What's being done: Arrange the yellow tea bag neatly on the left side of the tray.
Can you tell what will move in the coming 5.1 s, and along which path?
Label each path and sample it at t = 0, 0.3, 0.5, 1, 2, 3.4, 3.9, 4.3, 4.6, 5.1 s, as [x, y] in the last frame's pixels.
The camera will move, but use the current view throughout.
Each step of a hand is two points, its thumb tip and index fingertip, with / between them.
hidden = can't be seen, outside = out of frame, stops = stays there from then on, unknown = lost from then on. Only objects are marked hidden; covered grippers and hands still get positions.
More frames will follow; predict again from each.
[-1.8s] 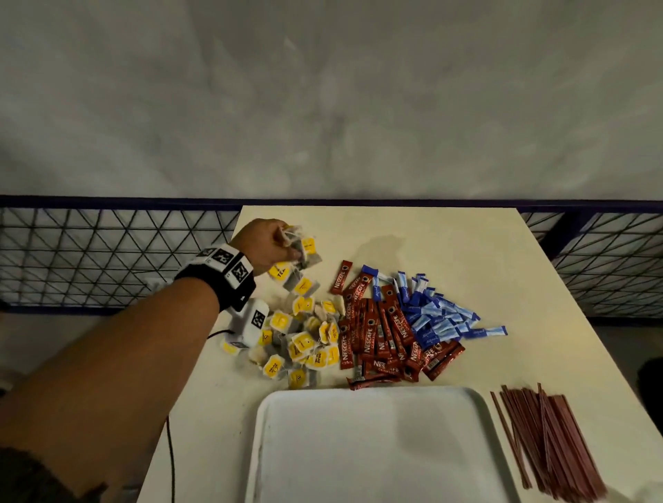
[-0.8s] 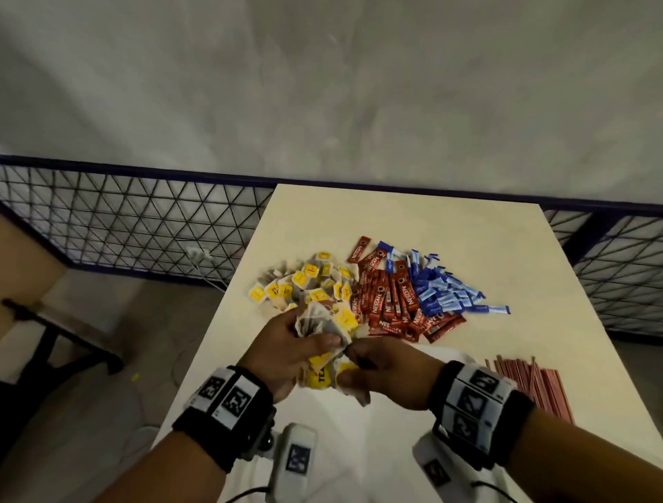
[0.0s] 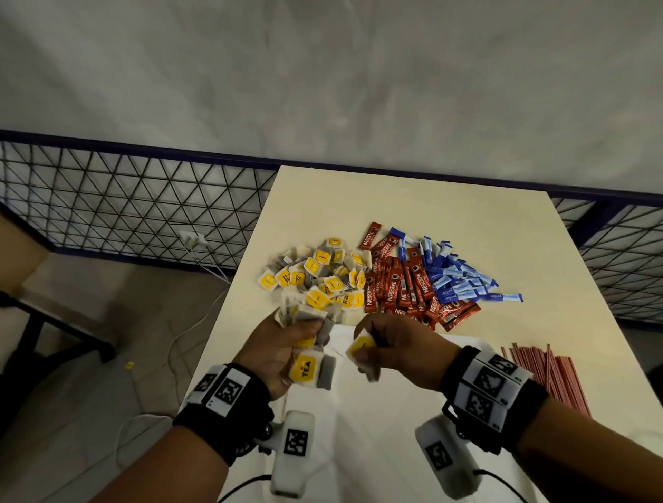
bunch of yellow tea bags: [307, 342] [298, 349] [300, 342] [237, 348] [206, 370] [300, 343] [298, 353] [295, 351] [296, 350] [254, 360]
yellow tea bag: [364, 351] [377, 330] [367, 328] [334, 326] [303, 328] hidden hidden hidden hidden [299, 326]
yellow tea bag: hidden hidden hidden hidden hidden [325, 377] [315, 348] [315, 344] [317, 347] [330, 331]
left hand: [321, 321]/[323, 316] [319, 339]/[314, 328] [323, 344]/[316, 323] [250, 346]/[253, 335] [218, 363]/[232, 341] [312, 332]/[317, 325] [306, 323]/[319, 319] [310, 331]/[318, 324] [303, 328]/[312, 325] [257, 347]/[262, 343]
right hand: [352, 355]/[356, 350] [370, 328]/[376, 326] [360, 322]/[363, 318] [331, 317]/[331, 329] [301, 326]/[311, 328] [315, 376]/[323, 366] [316, 345]/[330, 337] [311, 350]/[314, 337] [310, 351]/[324, 343] [328, 324]/[331, 329]

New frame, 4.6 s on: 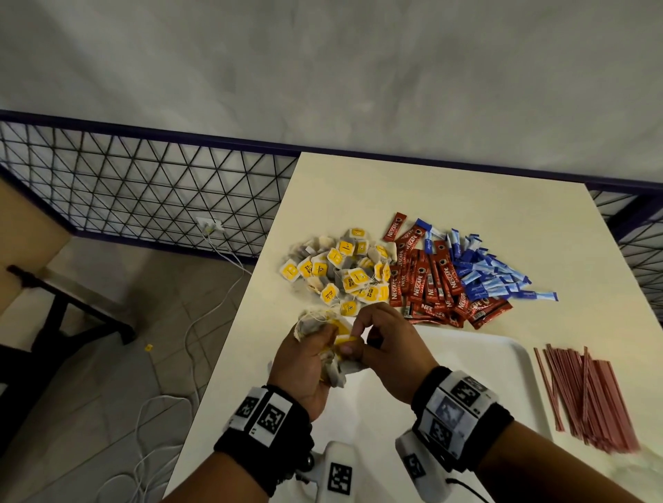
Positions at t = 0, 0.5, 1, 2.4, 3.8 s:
bunch of yellow tea bags: [324, 344] [280, 353] [252, 363] [300, 339] [278, 353]
yellow tea bag: [346, 342] [357, 325] [347, 321] hidden [346, 318]
yellow tea bag: hidden hidden hidden [344, 319] [369, 322]
left hand: [331, 322]/[340, 319] [283, 339]/[288, 335] [251, 350]/[259, 340] [301, 316]/[317, 317] [279, 331]/[295, 330]
right hand: [340, 346]/[355, 340] [355, 319]/[358, 324] [345, 312]/[348, 312] [344, 320]/[351, 322] [365, 324]/[358, 318]

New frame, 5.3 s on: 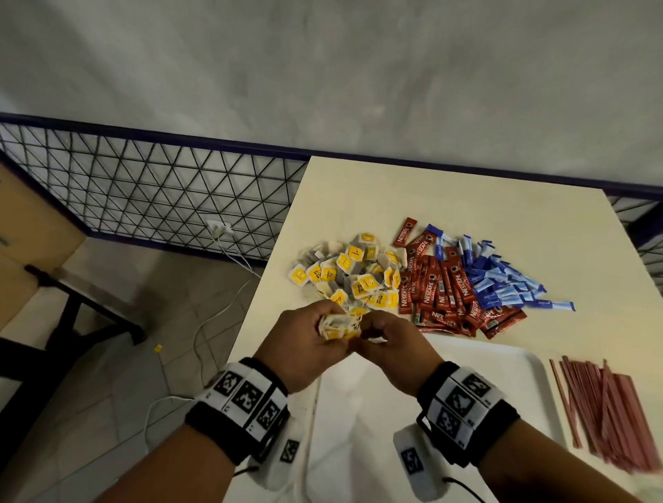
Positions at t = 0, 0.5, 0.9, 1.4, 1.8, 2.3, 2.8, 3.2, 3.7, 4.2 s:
bunch of yellow tea bags: [333, 327] [315, 334] [296, 350] [295, 354] [300, 353] [310, 354] [312, 355] [289, 366] [289, 367] [293, 370]
yellow tea bag: [354, 330] [369, 336] [377, 332] [378, 329] [381, 334] hidden hidden hidden hidden hidden
yellow tea bag: hidden hidden hidden hidden hidden [319, 347] [336, 344] [354, 336] stops
left hand: [349, 342]/[346, 327] [338, 347]/[330, 337] [317, 361]/[306, 357] [314, 363]/[303, 359] [325, 361]/[316, 353] [293, 305]/[342, 331] [322, 325]/[336, 333] [297, 337]/[305, 347] [299, 339]/[305, 352] [302, 343]/[311, 357]
right hand: [348, 341]/[353, 339] [373, 341]/[373, 349] [382, 338]/[387, 336] [382, 342]/[383, 337] [362, 336]/[359, 320] [326, 353]/[317, 332] [343, 340]/[350, 338] [354, 329]/[360, 326] [361, 331]/[361, 329] [355, 341]/[351, 332]

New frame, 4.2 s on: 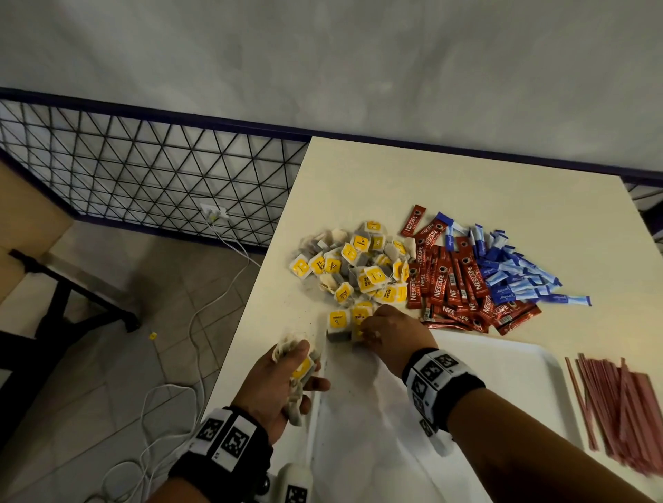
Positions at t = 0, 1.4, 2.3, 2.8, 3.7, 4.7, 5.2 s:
bunch of yellow tea bags: [297, 371] [292, 365] [267, 379] [277, 378] [318, 372] [340, 372] [354, 351]
yellow tea bag: hidden [348, 338] [336, 331] stops
yellow tea bag: hidden hidden hidden hidden [359, 356] [405, 358] [417, 368]
left hand: [307, 343]/[316, 357] [285, 323]/[303, 339] [264, 339]/[282, 356] [271, 330]/[299, 352] [312, 322]/[346, 348] [352, 335]/[371, 351] [372, 351]/[387, 322]
right hand: [362, 338]/[357, 328] [345, 331]/[340, 327] [338, 321]/[336, 311] [321, 329]/[320, 316] [352, 334]/[345, 334] [376, 338]/[375, 327] [393, 341]/[405, 337]

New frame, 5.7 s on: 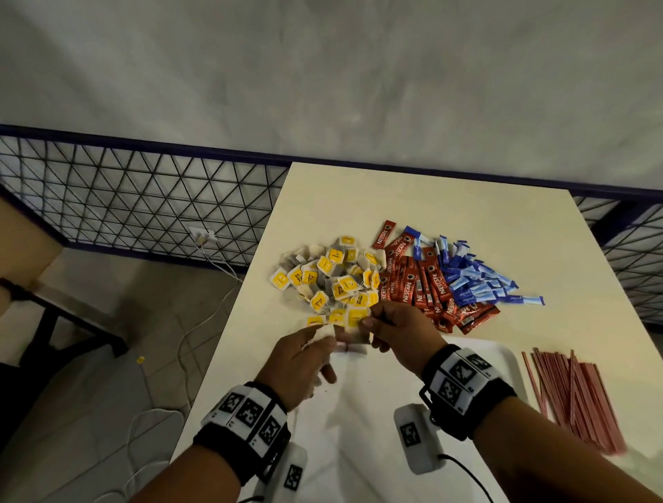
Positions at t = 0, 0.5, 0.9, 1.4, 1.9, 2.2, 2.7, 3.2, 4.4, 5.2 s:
bunch of yellow tea bags: [323, 337] [293, 358] [294, 358] [296, 368] [301, 378] [322, 345] [312, 338] [289, 362] [285, 353] hidden
yellow tea bag: [357, 322] [356, 338] [355, 340] [346, 338] stops
yellow tea bag: hidden hidden hidden hidden [323, 333] [331, 323] [334, 326] [338, 350] [334, 333] [328, 340]
left hand: [331, 333]/[344, 337] [299, 353]/[316, 358] [301, 355]/[317, 361] [315, 354]/[323, 367] [320, 347]/[331, 361] [347, 343]/[340, 335] [338, 334]/[333, 341] [308, 359]/[307, 357] [304, 333]/[311, 358] [316, 339]/[309, 317]
right hand: [364, 323]/[366, 329] [365, 339]/[369, 342] [367, 342]/[374, 346] [336, 330]/[331, 318] [329, 326]/[329, 327] [327, 324]/[331, 313] [330, 314]/[330, 316] [336, 342]/[336, 343] [321, 341]/[312, 324] [309, 323]/[309, 324]

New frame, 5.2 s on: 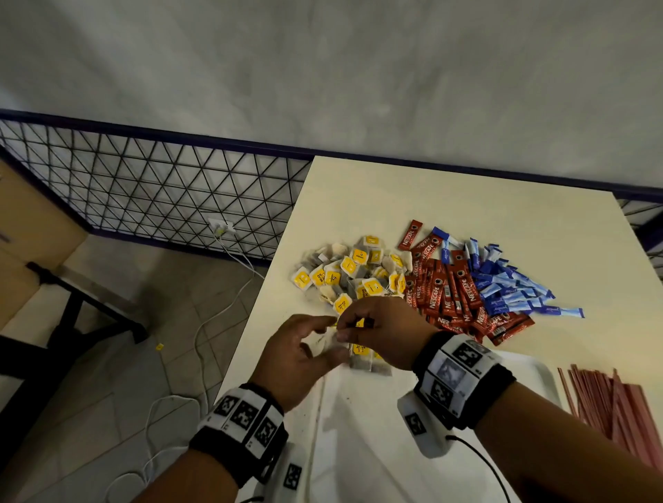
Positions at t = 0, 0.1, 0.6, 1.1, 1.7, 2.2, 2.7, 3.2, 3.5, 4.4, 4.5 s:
yellow tea bag: [334, 336] [326, 338] [328, 339] [338, 350] [339, 344] hidden hidden hidden hidden [338, 348] [338, 348]
yellow tea bag: hidden hidden hidden hidden hidden [345, 353] [383, 354] [408, 357] [400, 352] [383, 365] [384, 363]
left hand: [343, 348]/[337, 325] [347, 343]/[341, 343] [337, 335]/[328, 346] [345, 355]/[336, 361] [338, 328]/[316, 344] [287, 305]/[343, 319] [346, 337]/[358, 331] [390, 356]/[394, 367] [399, 364]/[395, 358] [342, 369]/[336, 370] [343, 369]/[337, 371]
right hand: [336, 332]/[336, 332] [331, 330]/[331, 330] [327, 316]/[331, 308] [378, 363]/[371, 354] [372, 358]/[367, 350] [341, 374]/[330, 352] [390, 355]/[397, 352] [406, 356]/[415, 344] [404, 349]/[407, 354] [386, 363]/[390, 366] [387, 360]/[392, 365]

